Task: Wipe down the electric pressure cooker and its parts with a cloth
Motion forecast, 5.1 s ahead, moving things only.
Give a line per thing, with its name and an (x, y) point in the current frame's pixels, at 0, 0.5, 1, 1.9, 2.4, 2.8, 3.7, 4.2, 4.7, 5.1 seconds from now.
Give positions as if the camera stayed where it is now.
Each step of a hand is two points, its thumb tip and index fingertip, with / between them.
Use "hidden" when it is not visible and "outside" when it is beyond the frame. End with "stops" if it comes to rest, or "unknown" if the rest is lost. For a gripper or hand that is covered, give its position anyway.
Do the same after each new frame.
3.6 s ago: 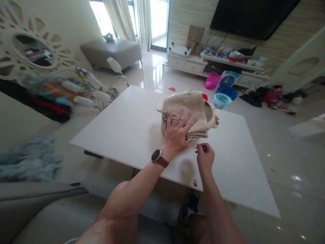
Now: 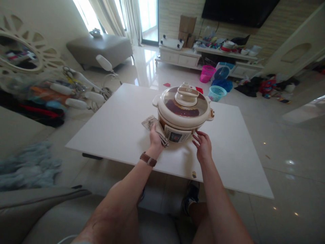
beige patterned cloth: (155, 129) (155, 123) (155, 117) (157, 101) (138, 111) (164, 125) (215, 116) (203, 106) (213, 116) (222, 126)
right hand: (198, 135)/(199, 133) (196, 136)/(197, 132) (196, 136)/(197, 133) (196, 137)/(196, 134) (191, 137)/(189, 138) (183, 146)/(172, 140) (199, 126)/(202, 122) (194, 120)/(202, 108) (208, 119)/(212, 115) (230, 123)/(223, 118)

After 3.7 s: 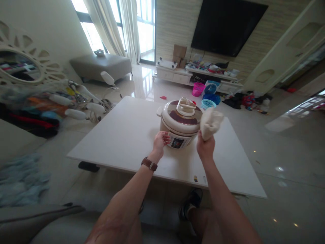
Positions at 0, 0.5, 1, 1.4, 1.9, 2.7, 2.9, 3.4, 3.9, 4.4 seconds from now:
beige patterned cloth: (210, 123) (200, 116) (208, 124) (216, 132) (214, 132) (200, 121) (198, 122) (191, 126) (193, 127) (198, 124)
cream electric pressure cooker: (181, 124) (181, 124) (181, 124) (181, 124) (181, 124) (175, 128) stops
left hand: (165, 134)/(167, 134) (162, 131)/(163, 131) (159, 127)/(160, 126) (153, 116)/(156, 115) (146, 119)/(151, 117) (163, 130)/(155, 123) (164, 126)/(157, 120) stops
right hand: (198, 132)/(200, 129) (194, 127)/(199, 118) (205, 126)/(208, 123) (222, 130)/(216, 126) (220, 131)/(216, 126) (194, 131)/(200, 123) (190, 135)/(195, 124) (186, 140)/(188, 127) (188, 139)/(192, 128) (188, 140)/(193, 128)

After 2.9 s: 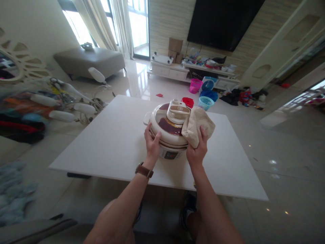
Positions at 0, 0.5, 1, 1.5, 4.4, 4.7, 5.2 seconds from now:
beige patterned cloth: (198, 125) (190, 131) (192, 132) (198, 128) (189, 154) (196, 150) (196, 152)
right hand: (189, 140)/(194, 128) (184, 146)/(186, 132) (187, 145)/(192, 132) (187, 146)/(193, 133) (192, 148)/(186, 145) (200, 147)/(195, 143) (199, 150)/(194, 145)

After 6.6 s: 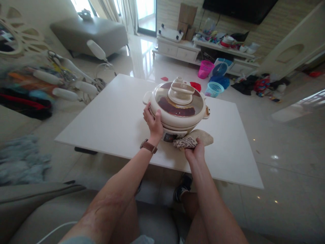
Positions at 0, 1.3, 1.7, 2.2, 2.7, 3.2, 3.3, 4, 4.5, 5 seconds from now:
beige patterned cloth: (193, 140) (195, 139) (198, 139) (193, 141) (189, 141) (202, 128) (199, 129) (203, 112) (189, 82) (198, 99)
right hand: (196, 137)/(193, 135) (195, 137)/(194, 134) (203, 136)/(201, 132) (193, 138)/(192, 136) (189, 139)/(188, 138) (197, 128)/(197, 126) (195, 130)/(195, 127) (188, 132)/(196, 123) (192, 111)/(195, 99) (204, 115)/(206, 111)

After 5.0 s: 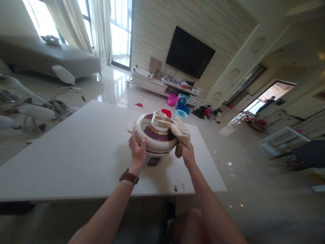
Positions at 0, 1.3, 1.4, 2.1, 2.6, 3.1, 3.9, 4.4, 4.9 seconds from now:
beige patterned cloth: (181, 134) (196, 155) (196, 155) (196, 155) (196, 155) (189, 152) (197, 163) (202, 230) (185, 161)
left hand: (145, 138)/(137, 130) (163, 161)/(140, 151) (164, 162)/(140, 153) unknown
right hand: (180, 138)/(181, 135) (181, 130)/(180, 134) unknown

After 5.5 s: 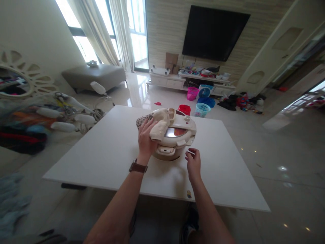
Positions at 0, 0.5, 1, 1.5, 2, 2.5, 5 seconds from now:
beige patterned cloth: (155, 124) (166, 136) (146, 126) (146, 142) (140, 134) (142, 145) (154, 140)
left hand: (158, 132)/(158, 121) (170, 146)/(173, 134) (148, 131)/(143, 123) (153, 146)/(147, 139) (145, 136)/(141, 131) (148, 146)/(144, 141) (163, 149)/(158, 138)
right hand: (186, 152)/(189, 150) (187, 153)/(188, 151) (187, 151)/(189, 148) (189, 148)/(192, 141) stops

